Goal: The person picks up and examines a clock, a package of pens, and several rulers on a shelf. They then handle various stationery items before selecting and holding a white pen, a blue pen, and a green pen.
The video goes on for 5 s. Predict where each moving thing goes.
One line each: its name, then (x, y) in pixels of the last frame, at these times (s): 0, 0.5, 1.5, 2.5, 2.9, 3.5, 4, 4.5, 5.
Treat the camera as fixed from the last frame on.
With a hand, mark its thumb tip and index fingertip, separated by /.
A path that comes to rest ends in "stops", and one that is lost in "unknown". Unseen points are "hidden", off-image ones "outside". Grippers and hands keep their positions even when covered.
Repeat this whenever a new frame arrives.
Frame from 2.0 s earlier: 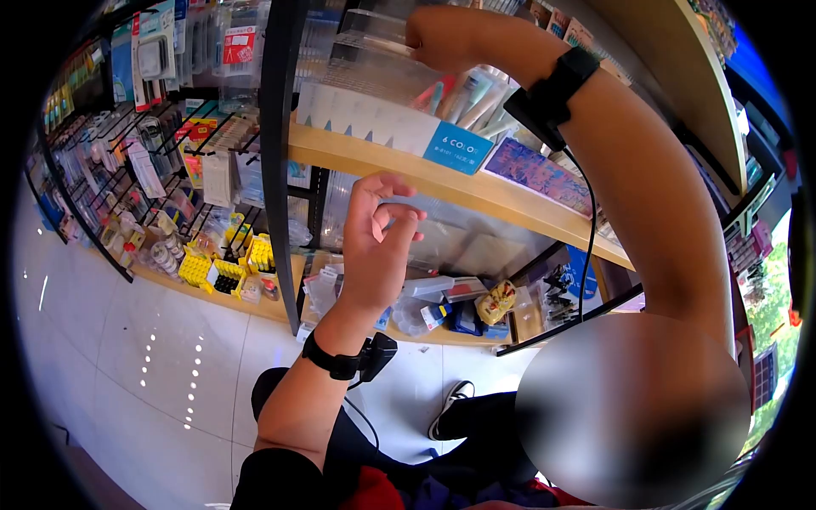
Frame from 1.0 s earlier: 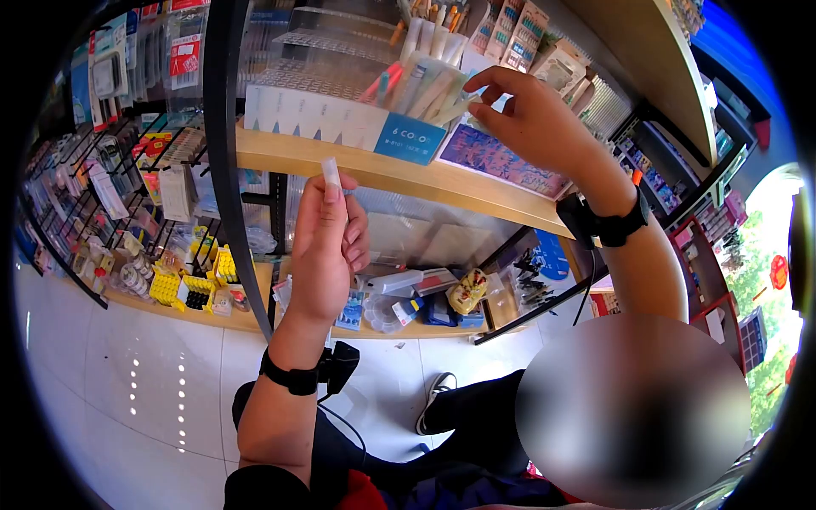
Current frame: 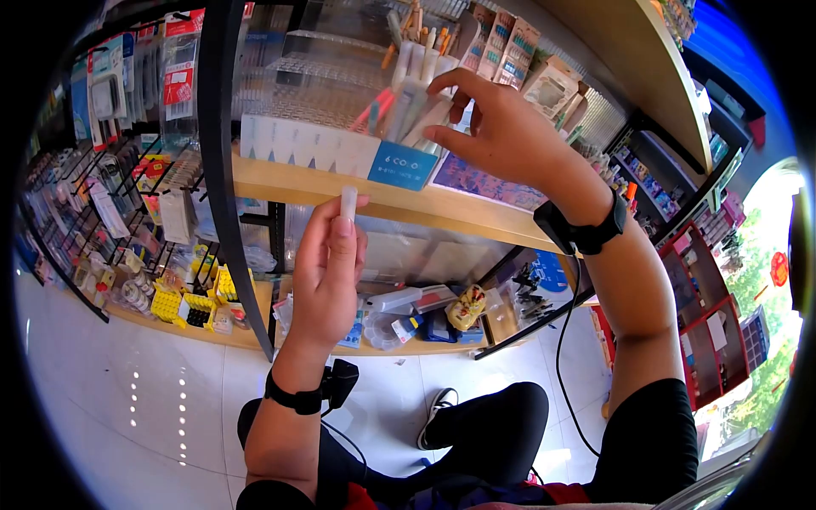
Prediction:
white pen: (348, 217) (358, 213) (340, 196) (352, 176) (366, 183) (360, 178) (359, 183) (403, 226) (380, 221)
cream pen: hidden hidden hidden (429, 125) (429, 125) (429, 125) (448, 118) (443, 239) (395, 219)
left hand: (346, 216)/(363, 198) (359, 211)/(370, 198) (350, 199)/(350, 179) (350, 187)/(362, 161) (354, 198)/(368, 154) (384, 207)/(342, 146) (387, 210)/(341, 145) (450, 265)/(434, 244) (401, 222)/(418, 215)
right hand: (435, 134)/(435, 99) (448, 124)/(453, 87) (428, 70)/(448, 59) (448, 85)/(443, 53) (456, 124)/(446, 88) (454, 116)/(455, 95) (466, 96)/(466, 83) (467, 229)/(449, 211) (452, 122)/(464, 107)

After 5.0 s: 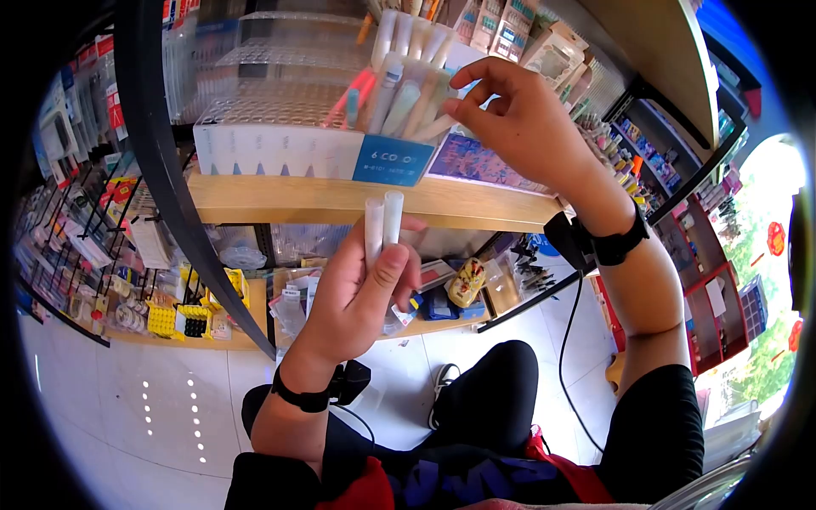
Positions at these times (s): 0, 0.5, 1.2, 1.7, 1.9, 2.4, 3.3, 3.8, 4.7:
white pen: (374, 240) (367, 281) (312, 242) (316, 250) (307, 254) (323, 272) (328, 250) (318, 248) hidden
cream pen: (391, 232) (387, 266) (323, 227) hidden hidden hidden hidden hidden hidden
pale pink pen: (431, 129) (407, 271) (337, 207) (345, 214) hidden hidden hidden hidden hidden
pale green pen: (400, 108) (400, 108) (449, 85) (363, 219) (326, 226) (347, 254) (347, 238) (335, 237) (322, 237)
pale blue pen: (383, 98) (383, 98) (383, 98) (383, 98) (427, 102) (368, 239) (363, 222) (350, 225) (340, 223)
gray pen: hidden hidden hidden hidden hidden hidden (445, 116) (550, 102) (350, 219)
left hand: (400, 244)/(418, 226) (449, 306)/(427, 257) (338, 220)/(369, 200) (357, 246)/(389, 221) (367, 237)/(368, 222) (388, 269)/(384, 268) (375, 251)/(386, 217) (371, 236)/(381, 225) (365, 239)/(372, 222)
right hand: (452, 107)/(463, 86) (427, 255)/(404, 190) (475, 46)/(479, 22) (410, 107)/(420, 87) (457, 68)/(459, 66) (398, 103)/(396, 92) (484, 82)/(487, 70) (647, 125)/(661, 115) (433, 115)/(470, 128)

